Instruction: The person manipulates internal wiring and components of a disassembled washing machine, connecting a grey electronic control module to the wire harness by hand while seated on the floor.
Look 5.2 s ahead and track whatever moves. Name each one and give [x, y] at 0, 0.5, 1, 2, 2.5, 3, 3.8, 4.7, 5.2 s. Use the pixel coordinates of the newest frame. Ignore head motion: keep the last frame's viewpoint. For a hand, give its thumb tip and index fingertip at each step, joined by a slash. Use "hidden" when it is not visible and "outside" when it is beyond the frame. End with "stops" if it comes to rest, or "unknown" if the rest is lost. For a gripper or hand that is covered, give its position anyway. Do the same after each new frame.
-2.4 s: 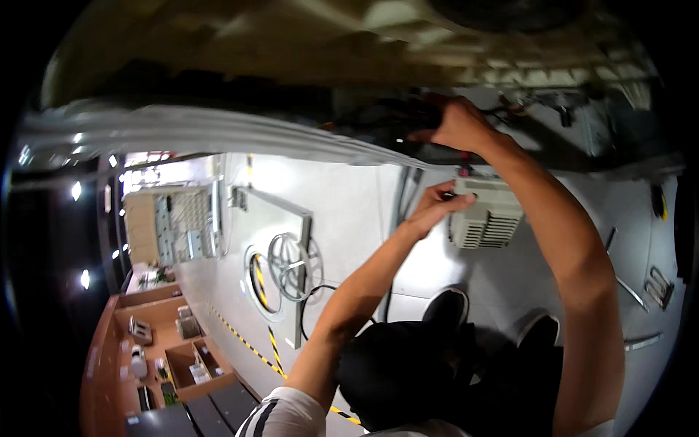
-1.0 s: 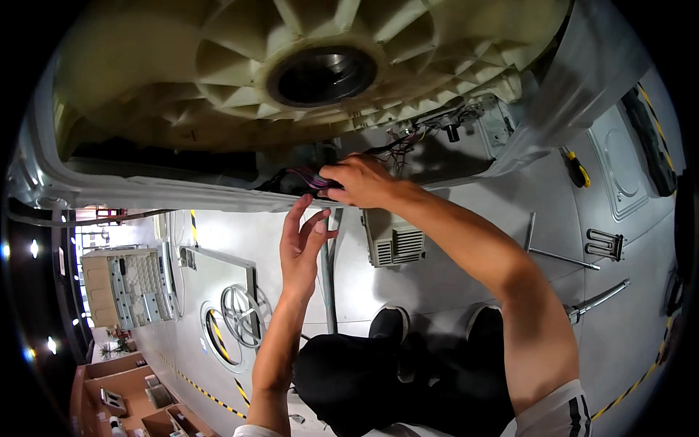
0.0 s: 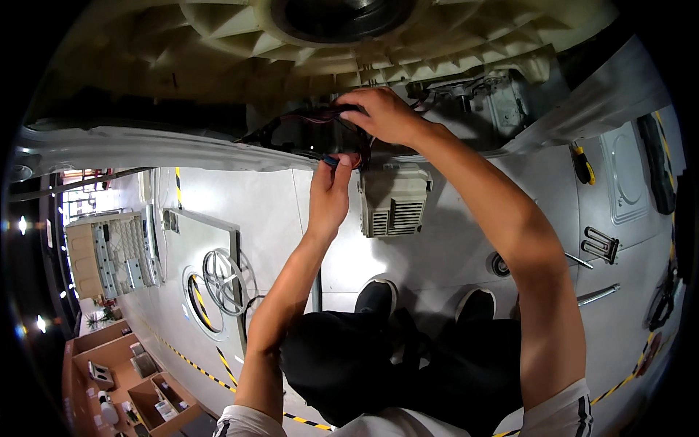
multicolored wire harness with black wrap: [341, 118] [350, 159] [352, 169] [368, 147] [372, 140] [367, 143] [388, 146] [401, 127] [400, 125]
left hand: [349, 158]/[351, 154] [354, 168]/[351, 155] [333, 180]/[331, 159] [369, 160]/[362, 142] [364, 150]/[364, 138] [356, 152]/[356, 135] [384, 171]/[383, 165] [410, 127]/[402, 120] [408, 126]/[402, 122]
right hand: [344, 118]/[340, 104] [389, 110]/[379, 104] [412, 129]/[404, 115] [412, 137]/[415, 125] [410, 120]/[420, 108] [411, 137]/[410, 132] [428, 122]/[430, 121] [453, 129]/[451, 126] [430, 127]/[438, 126]

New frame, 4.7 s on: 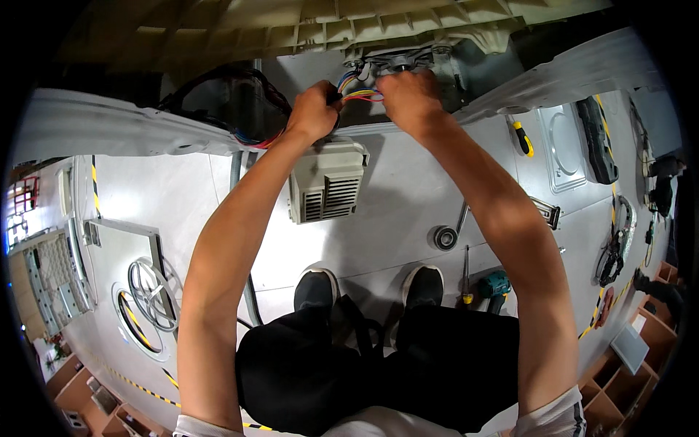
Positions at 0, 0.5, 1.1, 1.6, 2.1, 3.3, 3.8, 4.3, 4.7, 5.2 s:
multicolored wire harness with black wrap: [333, 99] [332, 97] [338, 95] [335, 95] [335, 98] [343, 98] [352, 98] [345, 97] [339, 98] [339, 99]
right hand: [391, 100]/[388, 98] [369, 96]/[376, 96] [414, 52]/[390, 75] [416, 54]/[386, 74] [375, 75]/[374, 93] [386, 103]/[377, 95] [392, 99]/[386, 85] [411, 64]/[395, 72] [411, 56]/[384, 70] [408, 53]/[377, 80]

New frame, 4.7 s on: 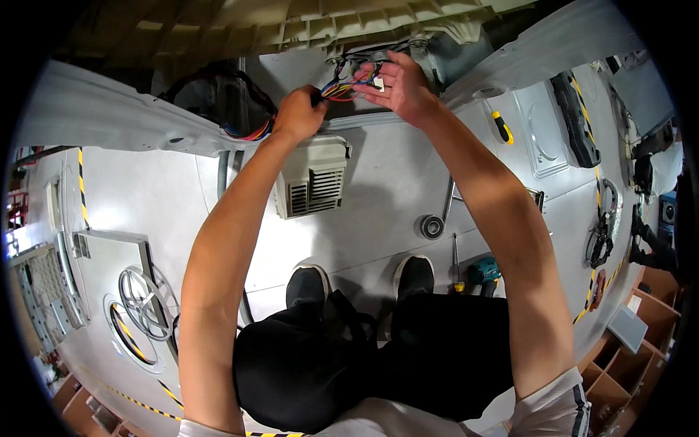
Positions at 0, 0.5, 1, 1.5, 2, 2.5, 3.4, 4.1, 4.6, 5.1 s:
multicolored wire harness with black wrap: [321, 95] [321, 96] [318, 99] [315, 103] [327, 100] [284, 114] [278, 108] stops
left hand: [323, 103]/[317, 94] [324, 102]/[316, 96] [321, 104]/[315, 97] [311, 97]/[313, 89] [326, 106]/[319, 94] [331, 139]/[332, 124] [297, 171]/[278, 141] [305, 174]/[273, 145] [317, 186]/[278, 150] [297, 167]/[277, 151]
right hand: [388, 52]/[364, 67] [386, 49]/[357, 76] [357, 86]/[352, 83] [358, 106]/[361, 103] [348, 101]/[361, 108] [313, 86]/[325, 105] [271, 116]/[277, 120] [279, 107]/[280, 102] [274, 110]/[280, 111] [280, 107]/[282, 109]

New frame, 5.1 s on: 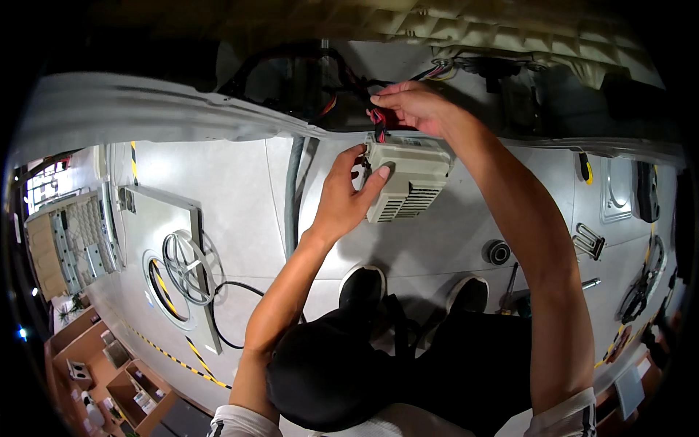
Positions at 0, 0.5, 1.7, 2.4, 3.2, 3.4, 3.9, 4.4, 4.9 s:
grey electronic control module: [406, 180] [408, 183] [404, 182] [388, 187] [393, 184] stops
left hand: [386, 174]/[363, 148] [375, 142]/[371, 125] [365, 171]/[354, 157] [375, 174]/[367, 168] [372, 127]/[372, 110] [374, 111]/[374, 101] [366, 96]/[357, 101] [361, 102]/[362, 108] [362, 102]/[363, 111]
right hand: [371, 99]/[373, 100] [375, 99]/[371, 98] [372, 124]/[385, 116] [398, 160]/[405, 137] [377, 93]/[375, 100] [379, 93]/[374, 97] [379, 97]/[374, 100] stops

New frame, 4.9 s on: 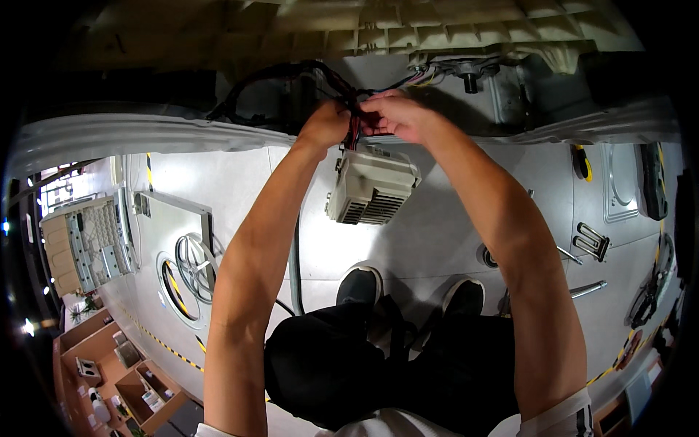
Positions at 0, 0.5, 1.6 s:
multicolored wire harness with black wrap: [354, 104] [353, 104] [299, 86]
left hand: [348, 112]/[350, 120] [348, 112]/[349, 116] [239, 169]/[230, 118]
right hand: [360, 108]/[358, 107] [359, 110]/[359, 108] [292, 107]/[295, 84]

